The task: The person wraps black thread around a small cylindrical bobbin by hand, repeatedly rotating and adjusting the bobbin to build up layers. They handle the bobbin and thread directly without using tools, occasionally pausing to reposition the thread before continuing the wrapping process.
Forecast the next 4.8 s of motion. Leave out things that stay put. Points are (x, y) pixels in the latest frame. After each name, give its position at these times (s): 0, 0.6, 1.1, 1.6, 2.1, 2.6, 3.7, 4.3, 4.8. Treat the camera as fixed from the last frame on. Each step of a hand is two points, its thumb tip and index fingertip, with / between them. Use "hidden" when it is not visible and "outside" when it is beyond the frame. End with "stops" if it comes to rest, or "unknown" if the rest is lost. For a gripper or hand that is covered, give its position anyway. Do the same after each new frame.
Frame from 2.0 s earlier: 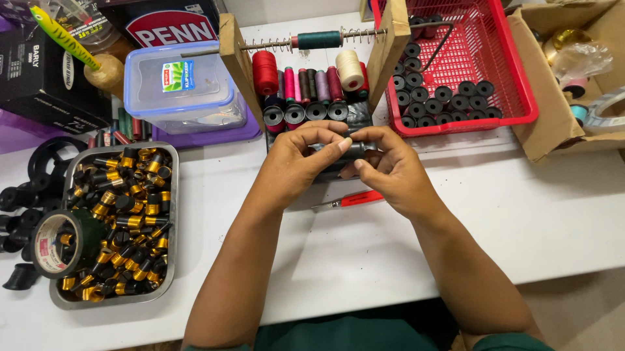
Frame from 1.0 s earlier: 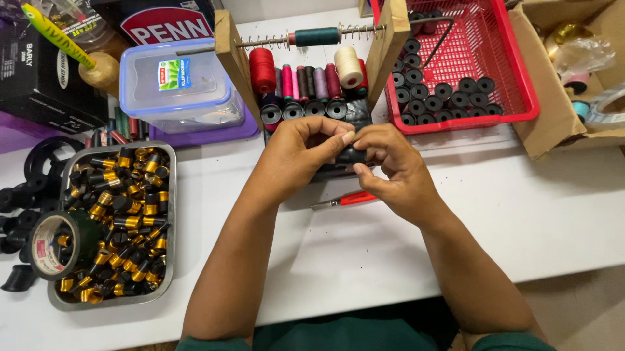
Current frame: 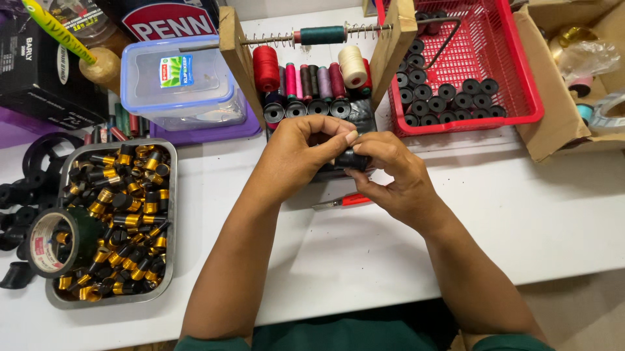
small black cylindrical bobbin: (352, 161) (351, 164) (355, 179) (372, 182) (387, 140) (360, 158) (367, 178) (374, 151) (366, 171)
left hand: (351, 138)/(352, 139) (352, 140)/(353, 141) (325, 106)/(329, 105) (348, 150)/(356, 124) (361, 185)/(365, 178) (359, 167)/(355, 165) (361, 161)/(361, 164) (368, 183)/(373, 187) (361, 157)/(358, 158)
right hand: (350, 171)/(351, 148) (352, 172)/(347, 156) (349, 190)/(354, 172) (365, 200)/(376, 172) (386, 149)/(388, 129) (359, 170)/(361, 149) (370, 195)/(376, 168) (377, 160)/(377, 141) (358, 179)/(359, 158)

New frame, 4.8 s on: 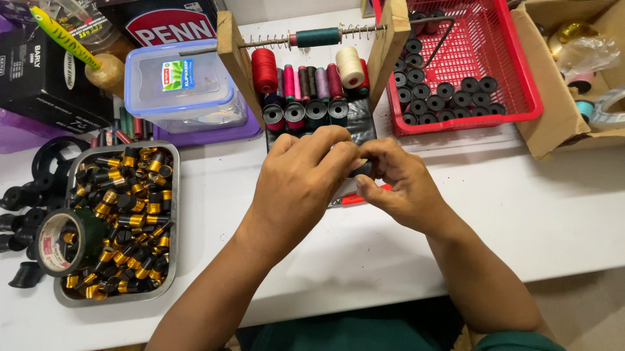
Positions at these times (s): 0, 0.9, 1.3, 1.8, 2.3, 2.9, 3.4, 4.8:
small black cylindrical bobbin: (363, 169) (351, 179) (351, 184) (390, 145) (359, 152) (350, 167) (350, 155) (341, 169)
left hand: (356, 154)/(353, 155) (350, 159)/(347, 166) (353, 163)/(349, 170) (372, 179)/(375, 164) (351, 173)/(351, 178) (344, 161)/(342, 164) (340, 149)/(340, 151) (339, 170)/(336, 166)
right hand: (355, 177)/(356, 156) (351, 189)/(350, 168) (354, 195)/(353, 174) (398, 157)/(398, 137) (365, 160)/(360, 141) (350, 177)/(343, 159) (335, 175)/(356, 133) (342, 182)/(337, 156)

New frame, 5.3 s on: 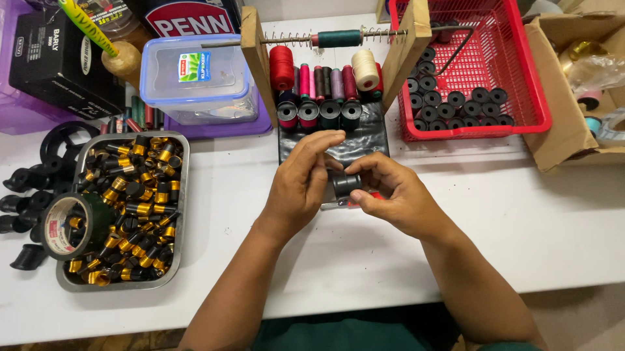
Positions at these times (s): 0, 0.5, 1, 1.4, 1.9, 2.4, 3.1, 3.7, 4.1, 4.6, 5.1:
small black cylindrical bobbin: (346, 184) (350, 205) (364, 214) (382, 205) (421, 146) (385, 151) (353, 187) (355, 198) (400, 180) (413, 138) (380, 151)
left hand: (318, 159)/(342, 137) (342, 156)/(351, 147) (345, 160)/(350, 150) (347, 161)/(351, 144) (367, 181)/(373, 174) (359, 182)/(357, 181) (327, 156)/(325, 156) (328, 157)/(328, 156) (349, 177)/(352, 139) (366, 189)/(370, 185) (353, 181)/(353, 180)
right hand: (351, 197)/(346, 172) (353, 219)/(353, 192) (366, 227)/(360, 194) (384, 220)/(385, 178) (427, 158)/(429, 133) (391, 157)/(388, 141) (355, 192)/(351, 174) (357, 208)/(350, 189) (408, 190)/(405, 167) (420, 144)/(420, 125) (384, 157)/(383, 140)

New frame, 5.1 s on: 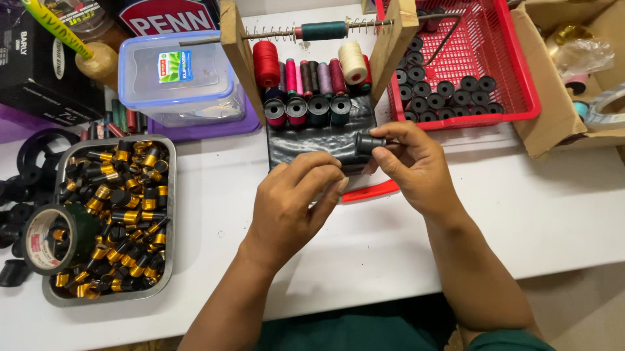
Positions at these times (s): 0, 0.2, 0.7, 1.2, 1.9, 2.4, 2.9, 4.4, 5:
small black cylindrical bobbin: (371, 145) (357, 156) (340, 177) (341, 188) (385, 190) (405, 142) (387, 140) (343, 186) (349, 197)
left hand: (345, 178)/(345, 178) (329, 170)/(329, 171) (315, 160)/(315, 160) (314, 155)/(312, 157) (340, 176)/(342, 147) (354, 185)/(359, 178) (358, 191)/(360, 189) (315, 155)/(314, 157) (323, 160)/(320, 162)
right hand: (376, 152)/(373, 134) (361, 166)/(358, 147) (345, 186)/(340, 167) (345, 195)/(344, 174) (394, 201)/(392, 174) (419, 147)/(417, 129) (394, 140)/(393, 128) (348, 192)/(346, 172) (352, 208)/(351, 187)

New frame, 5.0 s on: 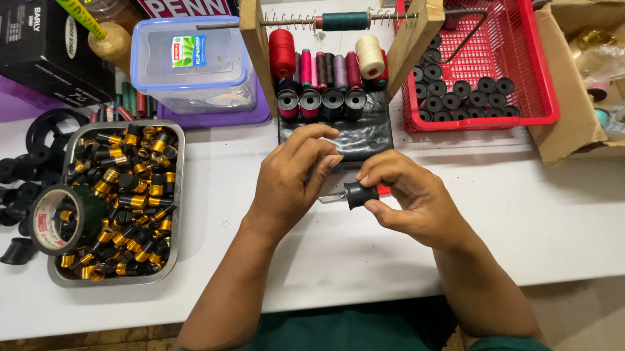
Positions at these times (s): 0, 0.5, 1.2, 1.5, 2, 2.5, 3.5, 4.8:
small black cylindrical bobbin: (361, 193) (406, 169) (410, 138) (404, 137) (357, 173) (356, 174) (353, 190) (417, 163)
left hand: (337, 154)/(334, 156) (367, 185)/(363, 149) (369, 187)/(371, 184) (368, 188)/(367, 186) (336, 157)/(332, 158) (339, 163)/(335, 165) (337, 160)/(333, 160) (360, 187)/(369, 159)
right hand: (364, 204)/(364, 183) (416, 177)/(420, 155) (423, 136)/(422, 123) (414, 134)/(413, 122) (361, 177)/(363, 161) (362, 170)/(359, 163) (357, 201)/(356, 176) (429, 175)/(433, 148)

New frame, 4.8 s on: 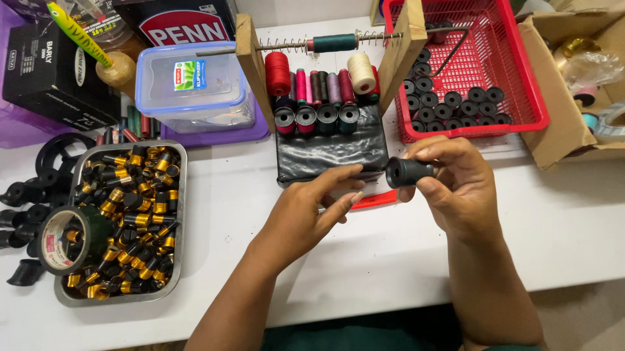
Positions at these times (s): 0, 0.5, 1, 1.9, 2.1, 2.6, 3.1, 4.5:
small black cylindrical bobbin: (408, 173) (401, 152) (374, 163) (347, 192) (347, 197) (354, 207) (413, 170) (351, 204)
left hand: (355, 198)/(362, 170) (362, 203)/(368, 188) (352, 194)/(356, 190) (326, 171)/(325, 171) (324, 170)/(323, 170) (334, 177)/(325, 179) (353, 202)/(358, 166) (313, 166)/(318, 170)
right hand: (420, 184)/(423, 158) (412, 156)/(410, 140) (378, 168)/(380, 152) (354, 201)/(353, 179) (354, 205)/(353, 183) (362, 216)/(361, 193) (425, 182)/(424, 158) (359, 211)/(355, 189)

